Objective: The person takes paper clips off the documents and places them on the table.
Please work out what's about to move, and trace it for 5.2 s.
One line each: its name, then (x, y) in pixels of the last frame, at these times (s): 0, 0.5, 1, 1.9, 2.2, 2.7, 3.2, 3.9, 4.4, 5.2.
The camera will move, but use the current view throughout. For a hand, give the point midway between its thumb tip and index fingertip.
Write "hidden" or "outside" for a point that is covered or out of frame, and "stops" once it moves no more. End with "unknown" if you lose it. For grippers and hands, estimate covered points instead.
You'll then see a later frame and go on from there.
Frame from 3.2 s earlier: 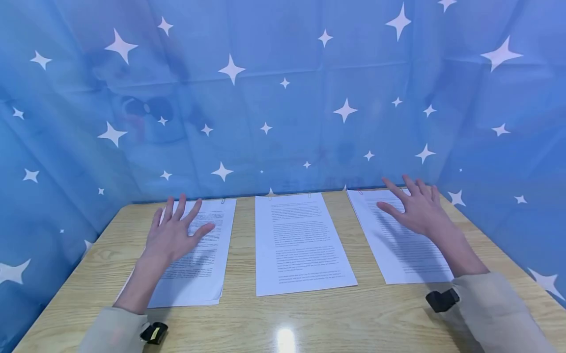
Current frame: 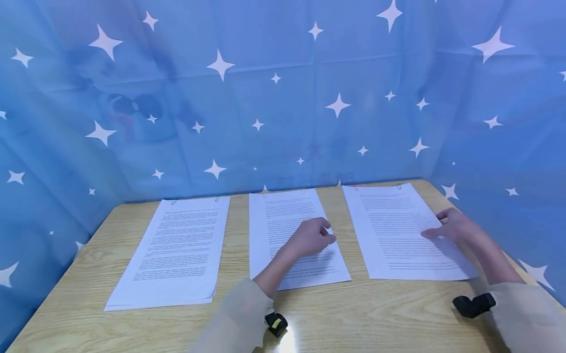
stack of printed white pages: hidden (400, 228) (403, 226) (400, 220) (392, 219) (377, 215) (355, 213) (316, 217) (294, 222) (292, 222)
pink paper clip: (356, 189) (356, 189) (359, 186) (353, 178) (343, 176) (330, 172) (311, 163) (279, 162) (257, 157) (256, 152)
green paper clip: (399, 186) (400, 187) (404, 182) (397, 174) (388, 169) (376, 160) (360, 150) (328, 148) (311, 148) (316, 147)
left hand: (339, 233) (352, 237) (364, 246) (374, 233) (367, 228) (351, 224) (321, 218) (282, 218) (262, 223) (259, 221)

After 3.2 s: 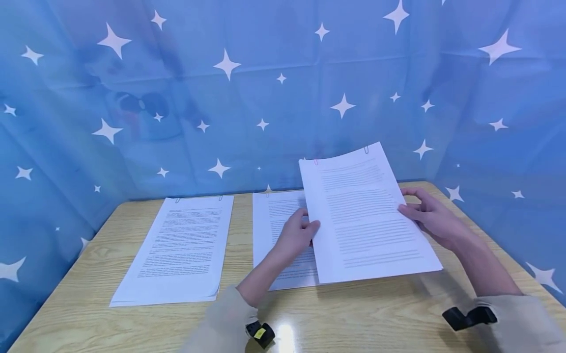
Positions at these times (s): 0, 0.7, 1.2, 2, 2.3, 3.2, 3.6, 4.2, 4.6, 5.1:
stack of printed white pages: (359, 214) (320, 217) (298, 222) (297, 222) (300, 225) (296, 244) (294, 252) (294, 258) (294, 259) (300, 255)
pink paper clip: (316, 163) (283, 161) (261, 156) (261, 152) (265, 154) (255, 171) (247, 189) (243, 200) (243, 201) (235, 200)
green paper clip: (366, 150) (333, 148) (317, 148) (322, 146) (327, 151) (327, 164) (318, 172) (313, 177) (315, 180) (317, 175)
left hand: (325, 218) (286, 217) (267, 222) (263, 220) (266, 221) (256, 200) (251, 193) (250, 197) (249, 198) (239, 193)
right hand: (405, 201) (365, 207) (344, 210) (341, 209) (341, 211) (336, 226) (333, 231) (331, 233) (331, 233) (335, 230)

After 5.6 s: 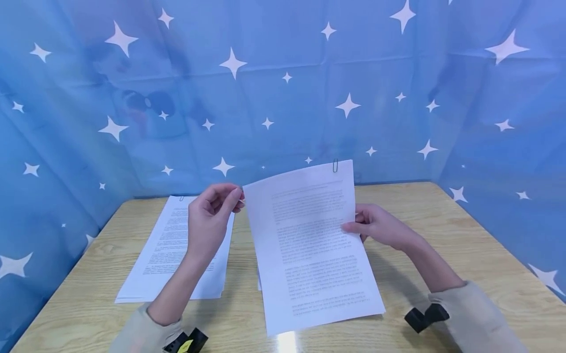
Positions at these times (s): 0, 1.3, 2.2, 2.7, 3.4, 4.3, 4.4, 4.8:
pink paper clip: (242, 202) (246, 240) (249, 268) stops
left hand: (247, 194) (254, 235) (256, 262) (254, 266) (254, 240) (270, 207) (273, 204) (286, 194)

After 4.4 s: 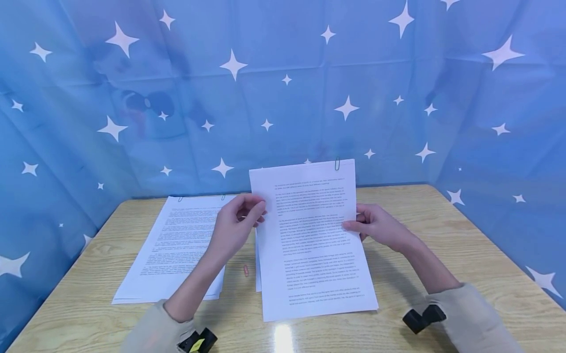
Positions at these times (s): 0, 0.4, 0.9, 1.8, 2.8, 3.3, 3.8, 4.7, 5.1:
stack of printed white pages: (312, 239) (310, 240) (308, 241) (304, 246) (304, 250) (305, 246) stops
green paper clip: (337, 165) (335, 165) (332, 167) (325, 172) (327, 181) (326, 177) (311, 194) (271, 224) (256, 237)
left hand: (272, 205) (285, 196) (305, 185) (329, 172) (335, 178) (331, 174) (317, 191) (277, 222) (262, 233)

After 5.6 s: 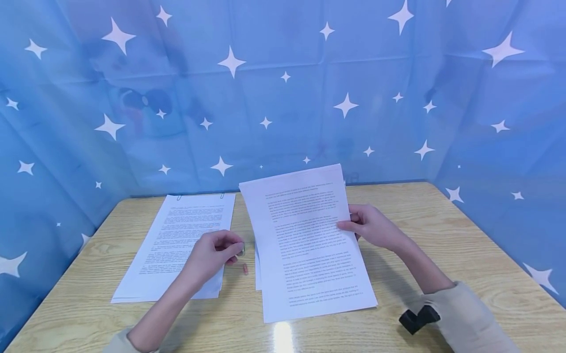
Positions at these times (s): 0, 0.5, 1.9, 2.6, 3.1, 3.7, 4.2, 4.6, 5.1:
stack of printed white pages: (306, 242) (306, 242) (305, 243) (308, 238) (314, 229) (322, 227) (335, 227) (346, 228) (363, 223)
green paper clip: (242, 250) (237, 257) (240, 269) stops
left hand: (249, 247) (242, 254) (246, 248) (267, 223) (272, 230) (283, 230) (297, 228) (309, 228) (328, 223)
right hand: (341, 223) (341, 222) (342, 223) (344, 218) (349, 213) (360, 207) (375, 211) (388, 214) (407, 211)

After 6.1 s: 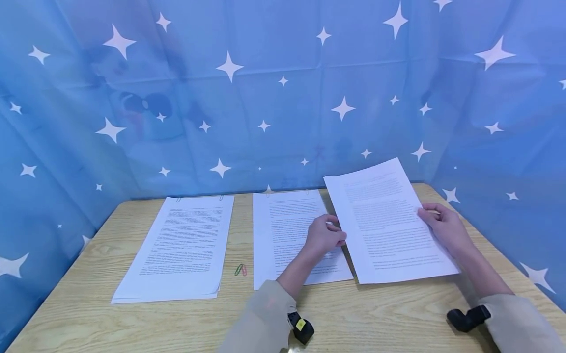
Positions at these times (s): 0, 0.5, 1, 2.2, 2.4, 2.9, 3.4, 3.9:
stack of printed white pages: (384, 222) (389, 225) (396, 227) stops
left hand: (351, 229) (362, 235) (369, 237) (358, 238) (350, 238) (324, 237) (292, 234) (263, 231)
right hand: (426, 209) (429, 210) (437, 211) (418, 208) (411, 207) (388, 208) (368, 212) (350, 219)

